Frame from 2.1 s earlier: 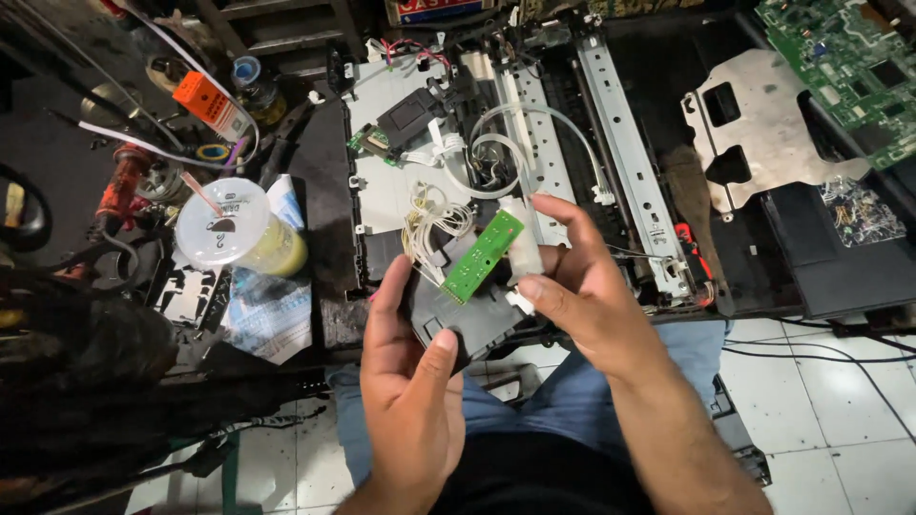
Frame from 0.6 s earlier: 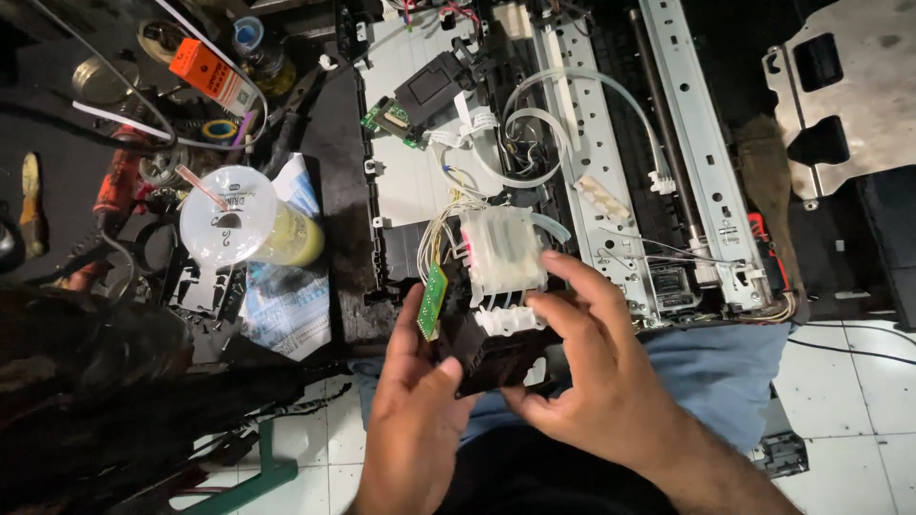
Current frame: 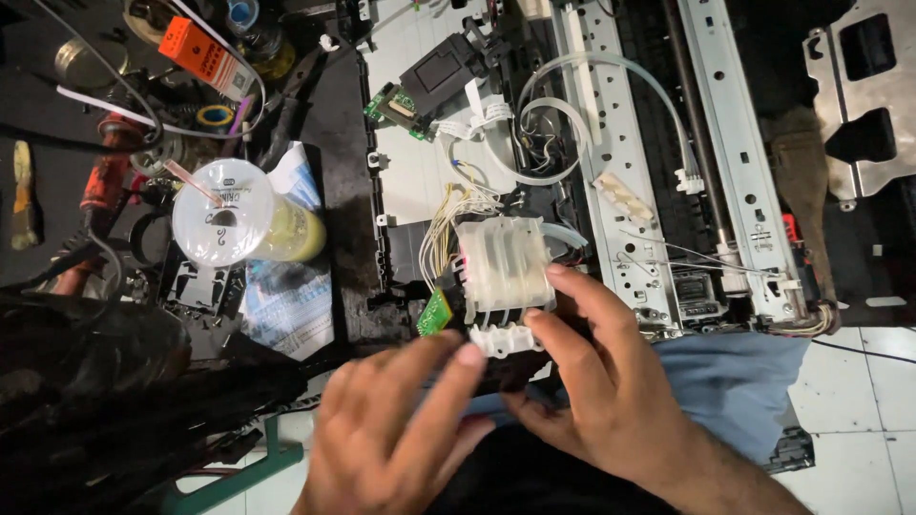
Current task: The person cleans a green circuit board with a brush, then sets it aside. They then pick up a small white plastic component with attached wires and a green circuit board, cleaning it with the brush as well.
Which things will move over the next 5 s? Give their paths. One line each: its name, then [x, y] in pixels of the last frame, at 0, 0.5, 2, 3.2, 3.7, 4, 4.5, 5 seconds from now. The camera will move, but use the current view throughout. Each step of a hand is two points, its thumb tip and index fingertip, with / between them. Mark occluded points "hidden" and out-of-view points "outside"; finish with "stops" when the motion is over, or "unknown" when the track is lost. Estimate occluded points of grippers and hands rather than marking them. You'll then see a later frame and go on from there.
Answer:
black and white plastic printhead assembly with wired green circuit board: [499, 293] [498, 292] [498, 311] [489, 308] [484, 318] [481, 315] [490, 297] [504, 276]
left hand: [491, 419]/[467, 349] [484, 369]/[503, 345] [459, 411]/[492, 373] [439, 387]/[453, 354] [412, 391]/[435, 374] [420, 385]/[444, 374] [415, 397]/[451, 366] [440, 362]/[455, 354]
right hand: [505, 387]/[537, 316] [511, 385]/[531, 324] [512, 381]/[545, 343] [539, 354]/[536, 331] [542, 367]/[540, 341] [535, 365]/[522, 341] [552, 356]/[559, 317] [577, 324]/[586, 292]

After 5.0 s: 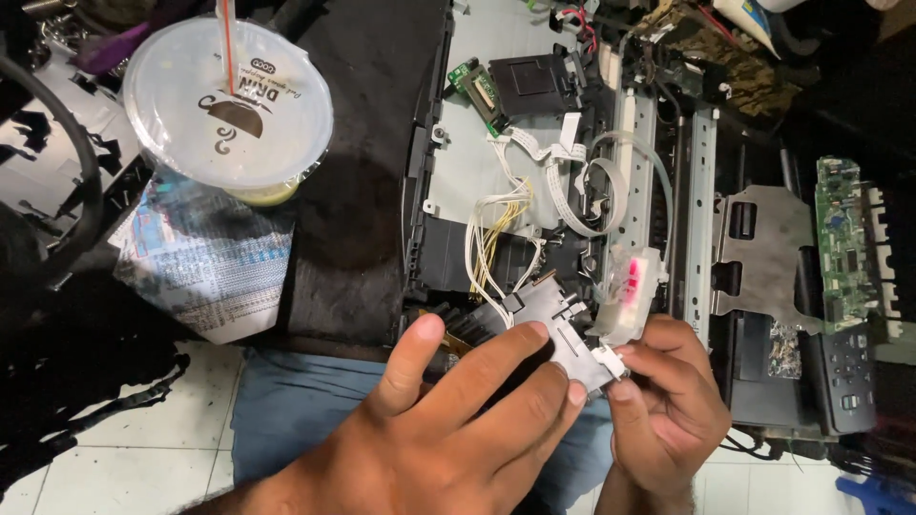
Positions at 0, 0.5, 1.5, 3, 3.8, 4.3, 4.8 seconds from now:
black and white plastic printhead assembly with wired green circuit board: [590, 323] [587, 322] [589, 311] [597, 301] [571, 310] [574, 313] [558, 322]
left hand: [573, 411]/[574, 403] [554, 427]/[570, 407] [569, 428]/[576, 355] [601, 368]/[600, 360] [588, 400]/[590, 397] [576, 398]/[589, 390] [564, 404]/[572, 400]
right hand: [616, 380]/[625, 351] [607, 387]/[608, 356] [512, 421]/[606, 329] [559, 418]/[608, 357] [541, 420]/[587, 370] [543, 420]/[596, 377] [534, 409]/[587, 390]

